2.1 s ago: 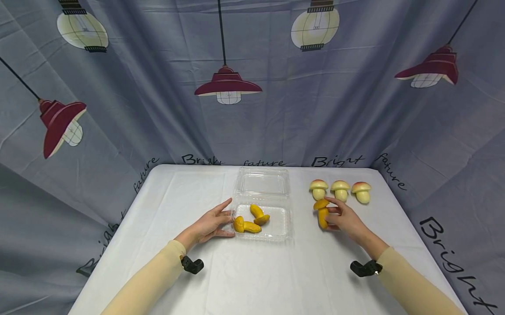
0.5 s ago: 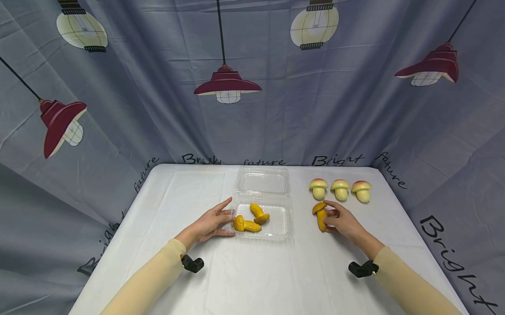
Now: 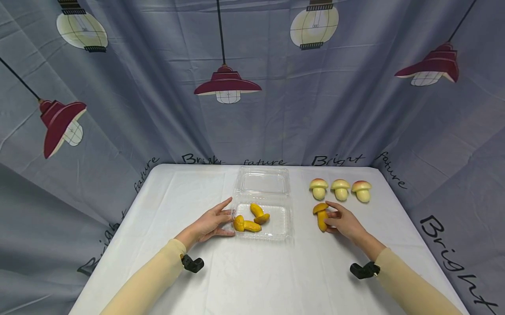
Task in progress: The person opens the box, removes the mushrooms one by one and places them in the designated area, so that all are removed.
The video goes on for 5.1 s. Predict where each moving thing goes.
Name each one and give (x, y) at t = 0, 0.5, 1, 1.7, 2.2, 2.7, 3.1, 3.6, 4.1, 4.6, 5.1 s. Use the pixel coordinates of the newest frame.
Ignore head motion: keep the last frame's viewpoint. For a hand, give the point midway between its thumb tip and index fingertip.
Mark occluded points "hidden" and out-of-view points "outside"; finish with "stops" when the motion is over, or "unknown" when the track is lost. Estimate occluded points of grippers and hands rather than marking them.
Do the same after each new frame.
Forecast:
right hand: (330, 213) (334, 214) (340, 216) (346, 208) (335, 201) (309, 196) (287, 197) (268, 201) (257, 207) (246, 210) (244, 219)

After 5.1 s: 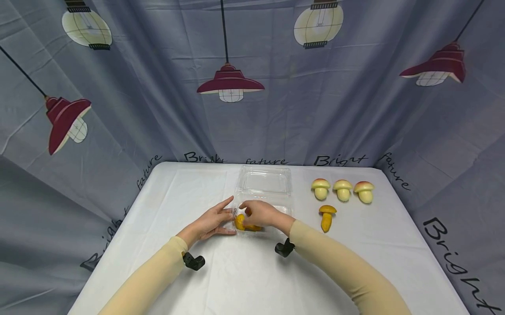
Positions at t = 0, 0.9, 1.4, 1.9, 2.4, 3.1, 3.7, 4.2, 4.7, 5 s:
yellow toy mushroom: (247, 224) (247, 224) (247, 224) (247, 225) (248, 225) (250, 219) (258, 205) (267, 196) (284, 194) (300, 192)
right hand: (245, 218) (250, 221) (250, 222) (248, 224) (248, 225) (252, 216) (261, 201) (272, 194) (289, 191) (305, 189)

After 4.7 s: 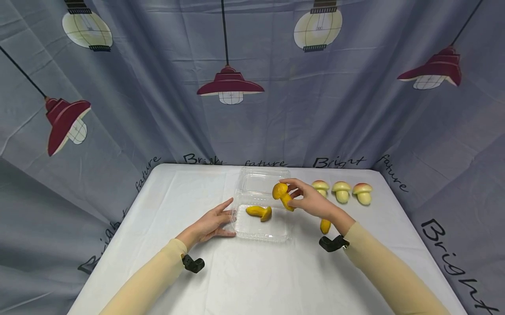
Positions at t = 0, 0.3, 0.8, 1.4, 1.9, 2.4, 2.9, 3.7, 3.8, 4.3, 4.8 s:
yellow toy mushroom: (284, 196) (300, 194) (327, 196) (343, 203) (350, 211) (351, 219) (351, 222) stops
right hand: (289, 193) (304, 191) (333, 192) (349, 200) (356, 208) (359, 217) stops

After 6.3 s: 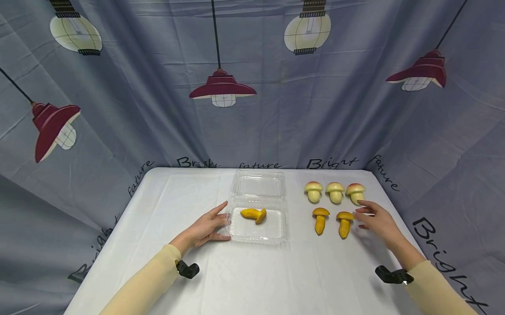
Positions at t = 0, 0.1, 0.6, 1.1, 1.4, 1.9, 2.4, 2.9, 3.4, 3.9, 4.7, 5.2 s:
right hand: (361, 208) (358, 207) (334, 202) (309, 200) (296, 199) (280, 199) (268, 204) (260, 212) (259, 216) (260, 217) (260, 215) (255, 220)

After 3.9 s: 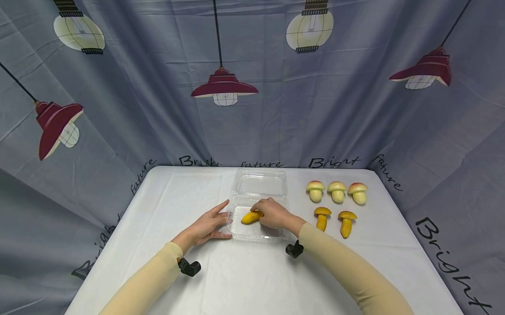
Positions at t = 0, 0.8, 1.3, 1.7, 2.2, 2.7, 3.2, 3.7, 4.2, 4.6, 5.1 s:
yellow toy mushroom: (253, 216) (257, 220) (254, 220) (250, 221) (251, 221) (250, 221) (248, 222) (250, 219) (255, 211) (261, 207) (271, 203)
right hand: (261, 216) (261, 214) (256, 219) (252, 218) (254, 216) (252, 218) (250, 220) (252, 216) (257, 209) (262, 205) (274, 200)

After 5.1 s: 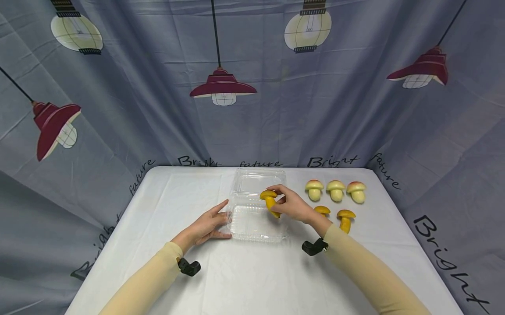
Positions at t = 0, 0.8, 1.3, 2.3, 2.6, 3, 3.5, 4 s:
yellow toy mushroom: (271, 202) (293, 198) (303, 196) (326, 195) (336, 195) (349, 197) (358, 201) (364, 204)
right hand: (274, 199) (296, 195) (308, 191) (332, 192) (342, 192) (354, 193) (365, 197) (370, 201)

